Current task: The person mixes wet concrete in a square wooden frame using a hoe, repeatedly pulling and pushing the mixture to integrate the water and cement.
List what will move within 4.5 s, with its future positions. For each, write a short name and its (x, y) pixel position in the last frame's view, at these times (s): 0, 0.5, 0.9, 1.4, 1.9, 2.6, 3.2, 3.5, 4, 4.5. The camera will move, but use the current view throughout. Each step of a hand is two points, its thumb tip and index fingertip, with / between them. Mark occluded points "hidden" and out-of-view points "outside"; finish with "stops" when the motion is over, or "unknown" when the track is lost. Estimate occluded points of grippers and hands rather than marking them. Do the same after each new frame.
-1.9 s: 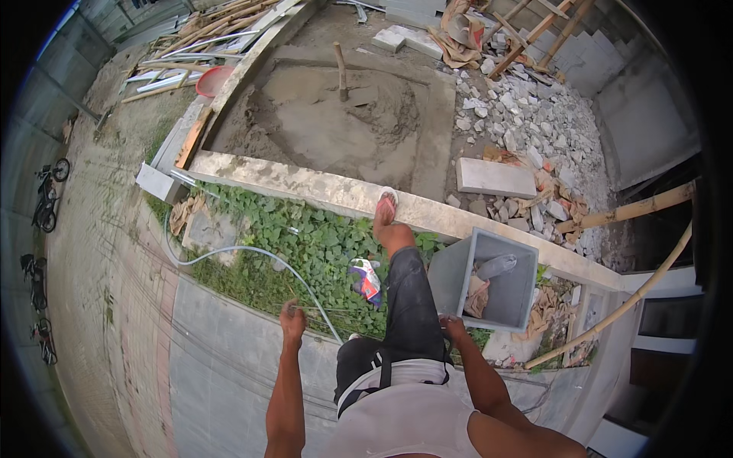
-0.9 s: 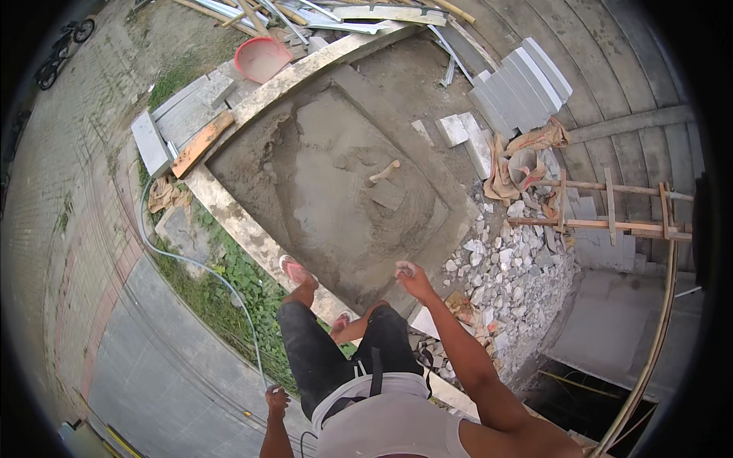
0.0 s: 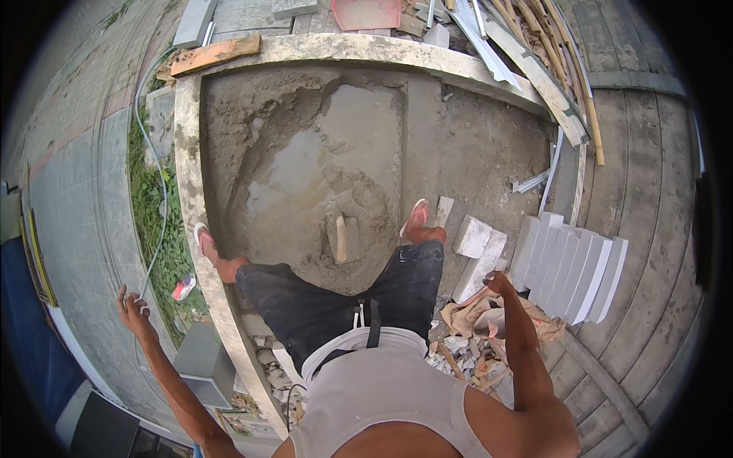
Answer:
hoe with wooden handle: (341, 237) (340, 242) (332, 258) (268, 176) (247, 179) (284, 190) (251, 188) (269, 204) (284, 228) (234, 194)
left hand: (128, 294)/(123, 286) (349, 261)/(344, 268) (343, 303)/(335, 305) (282, 258)/(277, 253) (272, 241)/(274, 245) (291, 262)/(291, 259) (279, 249)/(280, 252) (298, 268)/(299, 271) (304, 299)/(305, 300) (249, 257)/(250, 261)
right hand: (483, 281)/(487, 276) (353, 247)/(359, 248) (326, 252)/(333, 262) (248, 185)/(254, 185) (237, 189)/(245, 184) (257, 206)/(261, 201) (245, 201)/(252, 193) (260, 216)/(264, 212) (267, 244)/(271, 240) (226, 203)/(232, 204)

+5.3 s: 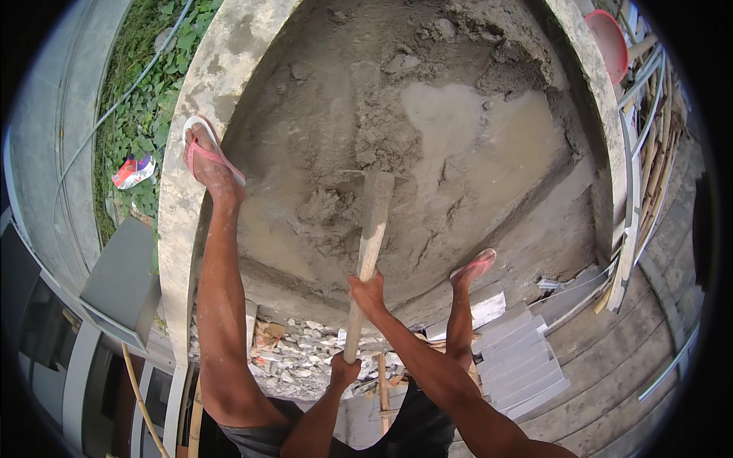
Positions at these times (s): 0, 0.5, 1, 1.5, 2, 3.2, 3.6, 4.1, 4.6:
hoe with wooden handle: (370, 247) (495, 36) (433, 76) (393, 192) (465, 228) (421, 212) (469, 213) (484, 57) (452, 105)
left hand: (359, 358)/(354, 357) (430, 179)/(421, 173) (431, 222)/(426, 226) (372, 320)/(367, 322) (374, 304)/(373, 296) (377, 325)/(370, 324) (383, 313)/(384, 302) (436, 178)/(429, 179) (430, 244)/(425, 250)
right hand: (350, 276)/(356, 272) (474, 32)/(475, 36) (417, 85)/(424, 89) (373, 212)/(377, 211) (435, 236)/(441, 232) (402, 229)/(406, 225) (441, 231)/(446, 226) (465, 56)/(470, 62) (432, 116)/(440, 119)

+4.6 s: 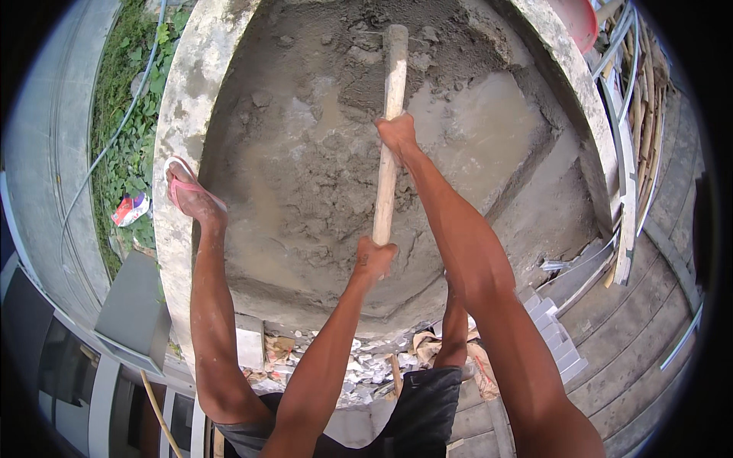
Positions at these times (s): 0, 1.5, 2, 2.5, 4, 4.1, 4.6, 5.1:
hoe with wooden handle: (393, 108) (482, 90) (423, 162) (383, 284) (498, 77) (490, 88) (448, 136) (409, 247)
left hand: (392, 247)/(389, 253) (420, 189)/(410, 185) (392, 281)/(386, 283) (349, 363)/(344, 358) (427, 164)/(421, 158) (426, 178)/(419, 174) (408, 258)/(400, 263) (351, 324)/(350, 316)
right hand: (377, 122)/(388, 122) (463, 86)/(464, 89) (406, 173)/(410, 172) (364, 305)/(369, 298) (480, 72)/(480, 76) (471, 83)/(470, 88) (426, 142)/(428, 147) (389, 254)/(393, 251)

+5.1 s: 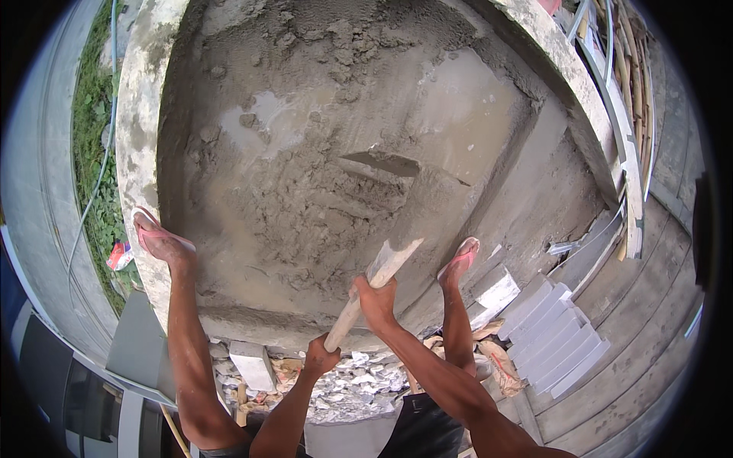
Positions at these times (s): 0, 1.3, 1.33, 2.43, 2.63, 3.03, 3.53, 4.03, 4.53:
hoe with wooden handle: (387, 261) (373, 215) (373, 230) (302, 74) (299, 104) (315, 208) (335, 285) (232, 55) (251, 181)
left hand: (338, 347)/(337, 338) (347, 342)/(342, 335) (345, 350)/(341, 344) (307, 231)/(307, 236) (314, 259)/(312, 264) (336, 339)/(333, 342) (328, 353)/(324, 345) (252, 212)/(252, 217) (314, 313)/(315, 319)
right hand: (357, 275)/(363, 271) (347, 238)/(354, 236) (347, 253)/(353, 251) (294, 87)/(313, 82) (291, 116)/(308, 110) (291, 240)/(307, 225) (297, 311)/(303, 300) (229, 68)/(249, 57) (250, 206)/(268, 185)

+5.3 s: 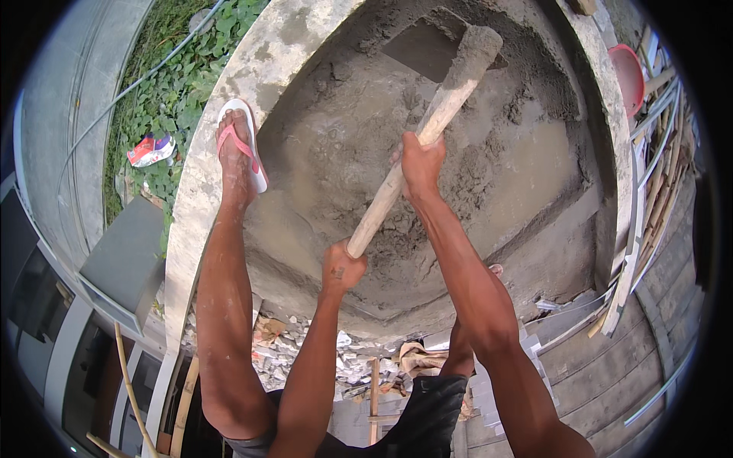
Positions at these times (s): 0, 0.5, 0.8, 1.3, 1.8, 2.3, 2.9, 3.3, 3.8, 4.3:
hoe with wooden handle: (433, 126) (357, 97) (329, 137) (356, 259) (440, 168) (450, 222) (426, 261) (463, 254) (557, 155) (480, 229)
left hand: (361, 256)/(359, 247) (282, 220)/(274, 215) (286, 270)/(279, 269) (351, 369)/(346, 363) (379, 287)/(376, 275) (397, 321)/(389, 313) (367, 361)/(363, 359) (400, 350)/(394, 345) (497, 216)/(493, 205) (411, 296)/(407, 286)
right hand: (403, 136)/(414, 131) (341, 91)/(343, 98) (313, 140)/(314, 148) (338, 285)/(342, 273) (417, 181)/(422, 177) (436, 222)/(436, 223) (403, 274)/(408, 272) (450, 264)/(454, 259) (547, 138)/(541, 138) (473, 222)/(470, 223)

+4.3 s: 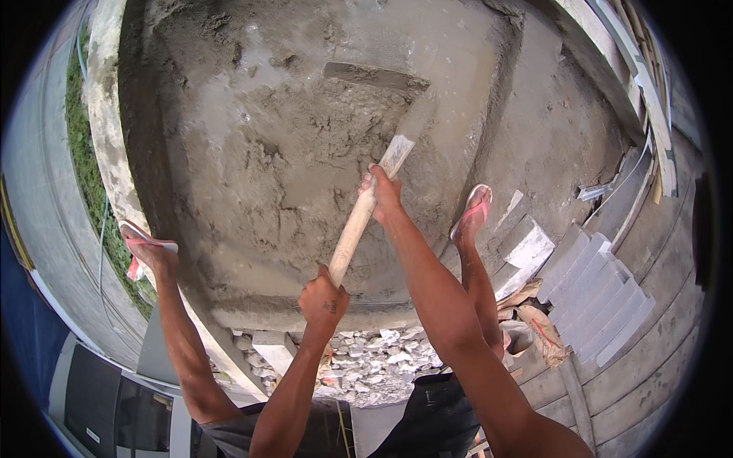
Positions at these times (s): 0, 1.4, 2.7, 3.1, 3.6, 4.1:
hoe with wooden handle: (387, 167) (335, 306) (397, 233) (311, 318) (342, 213) (323, 65)
left hand: (340, 288)/(330, 278) (212, 338)/(214, 326) (360, 345)/(349, 337) (201, 356)/(205, 341) (319, 354)/(313, 347) (326, 252)/(325, 242)
right hand: (373, 165)/(374, 168) (294, 302)/(299, 297) (384, 226)/(386, 229) (291, 307)/(294, 306) (326, 214)/(335, 215) (308, 80)/(334, 66)

